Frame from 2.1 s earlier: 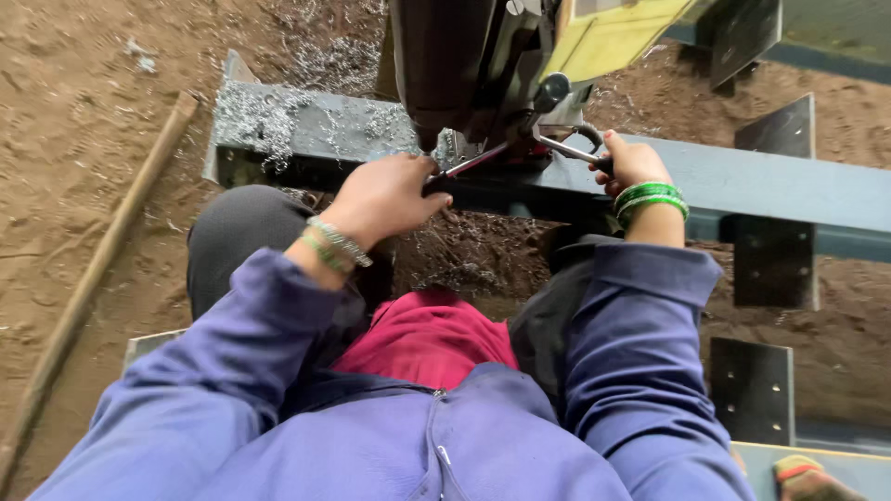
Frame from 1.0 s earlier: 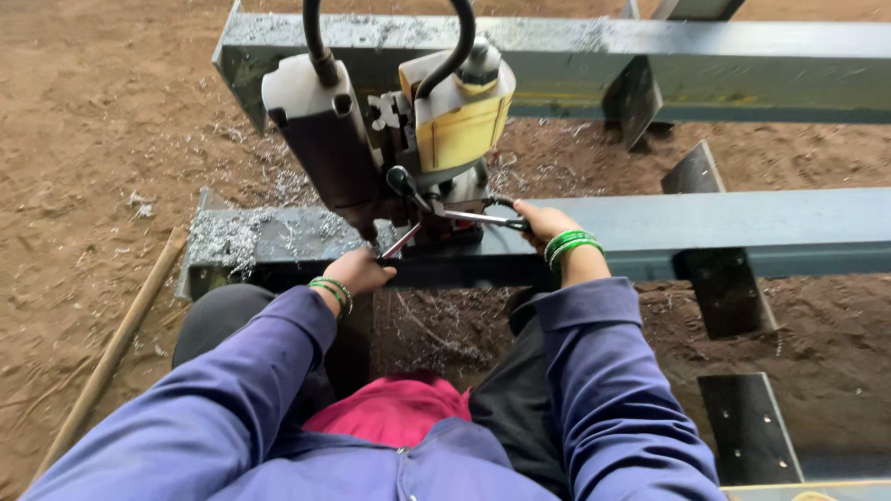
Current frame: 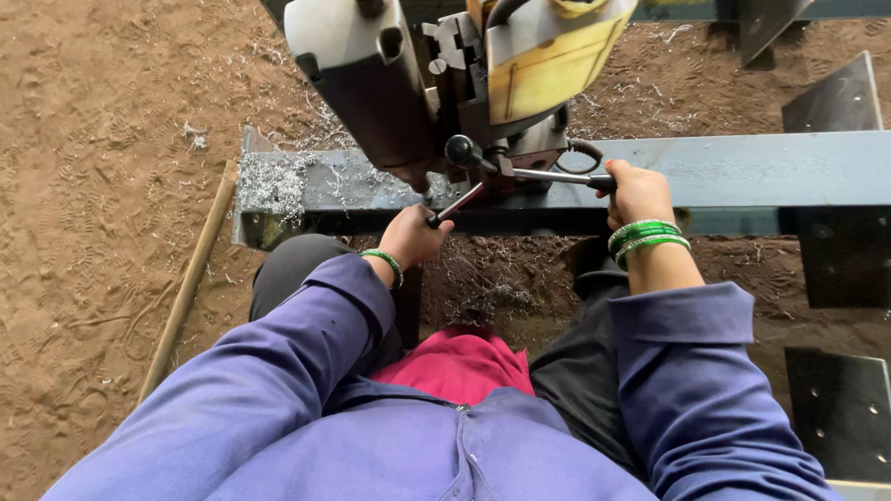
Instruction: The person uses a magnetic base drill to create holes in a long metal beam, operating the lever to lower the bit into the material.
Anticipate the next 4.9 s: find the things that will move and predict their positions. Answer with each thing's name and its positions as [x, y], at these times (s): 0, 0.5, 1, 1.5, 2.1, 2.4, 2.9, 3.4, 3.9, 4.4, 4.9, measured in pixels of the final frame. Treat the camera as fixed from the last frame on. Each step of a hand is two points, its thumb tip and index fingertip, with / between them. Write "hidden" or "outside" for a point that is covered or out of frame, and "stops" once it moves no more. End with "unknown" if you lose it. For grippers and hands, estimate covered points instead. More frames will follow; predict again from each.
three-spoke drill feed handle: [498, 170] [525, 188] [537, 189] [536, 186] [529, 189] [526, 189] [539, 183] [533, 181] [513, 180] stops
left hand: [451, 225]/[434, 235] [465, 244]/[449, 247] [464, 254]/[450, 252] [465, 247]/[451, 254] [469, 251]/[455, 257] [469, 251]/[455, 254] [471, 249]/[458, 249] [464, 242]/[449, 245] [457, 234]/[442, 238] [444, 238]/[430, 228] [416, 223]/[434, 247]
right hand: [612, 159]/[604, 188] [640, 190]/[629, 194] [637, 175]/[636, 202] [632, 168]/[637, 197] [585, 175]/[587, 192] [557, 199]/[562, 195] [598, 182]/[600, 187] [638, 174]/[635, 199] [615, 171]/[616, 201] [620, 177]/[618, 198] [616, 172]/[613, 192]

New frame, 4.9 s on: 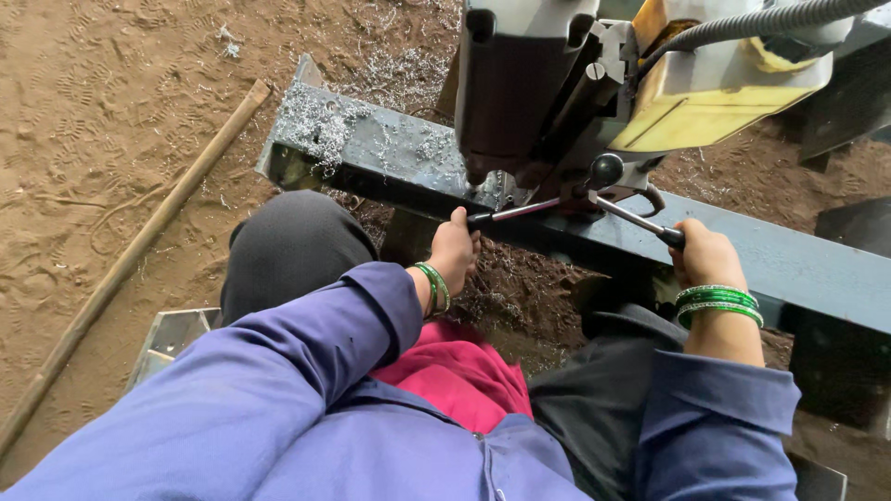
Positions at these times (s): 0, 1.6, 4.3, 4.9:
three-spoke drill feed handle: [583, 196] [589, 179] [560, 197] [570, 189]
right hand: [687, 227]/[674, 245] [697, 211]/[694, 244] [840, 169]/[640, 245] [809, 155]/[663, 232]

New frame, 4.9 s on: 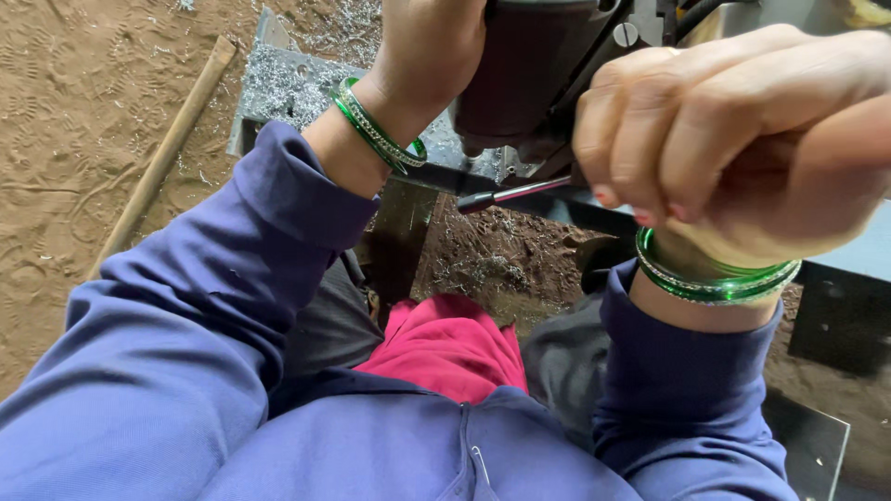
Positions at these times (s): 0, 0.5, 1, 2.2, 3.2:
three-spoke drill feed handle: [579, 177] [620, 162] [603, 137] [556, 163] [509, 162]
right hand: outside/[688, 218] outside/[788, 147] [610, 46]/[594, 145] [819, 53]/[762, 185] [610, 170]/[705, 197]

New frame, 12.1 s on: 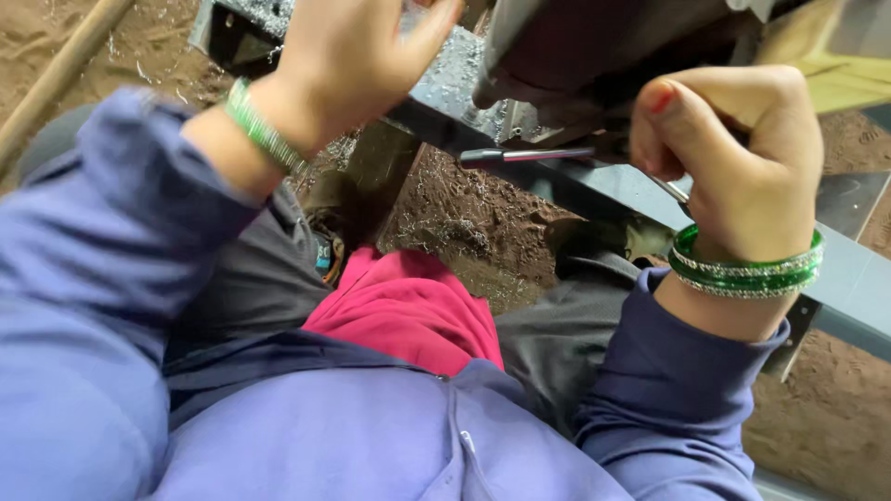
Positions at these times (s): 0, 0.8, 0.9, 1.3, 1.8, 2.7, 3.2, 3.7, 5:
left hand: [433, 26]/[428, 18] [465, 169]/[463, 163] [467, 168]/[465, 162] [468, 177]/[466, 182] [469, 172]/[467, 174] [470, 175]/[467, 180] [473, 173]/[471, 176] [472, 173]/[470, 173] [467, 175]/[466, 179]
right hand: [661, 83]/[653, 154] [641, 90]/[625, 155] [643, 94]/[620, 133] [638, 106]/[612, 163] [642, 102]/[618, 162] [642, 99]/[619, 158] [641, 94]/[618, 154] [650, 96]/[630, 154] [643, 92]/[623, 151]

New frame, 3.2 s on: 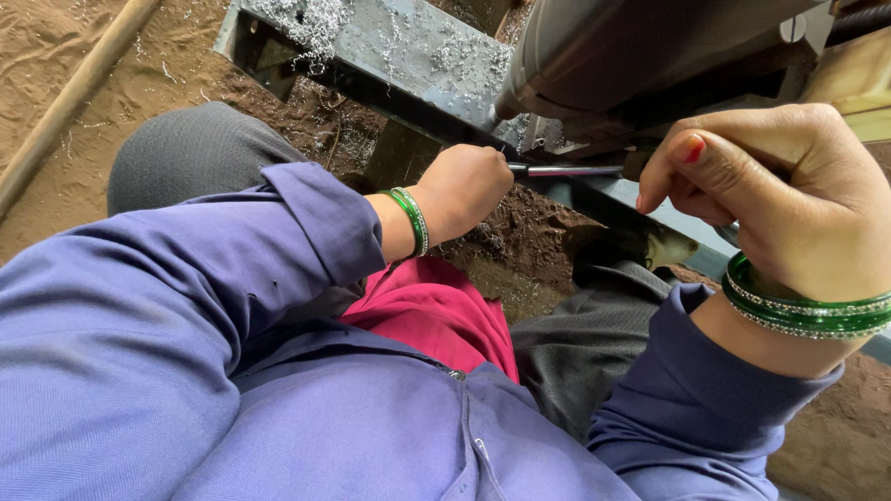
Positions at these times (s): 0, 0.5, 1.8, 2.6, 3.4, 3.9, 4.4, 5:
right hand: [674, 130]/[646, 188] [684, 132]/[659, 188] [676, 127]/[651, 185] [674, 124]/[651, 174] [679, 115]/[655, 173] [677, 114]/[652, 173] stops

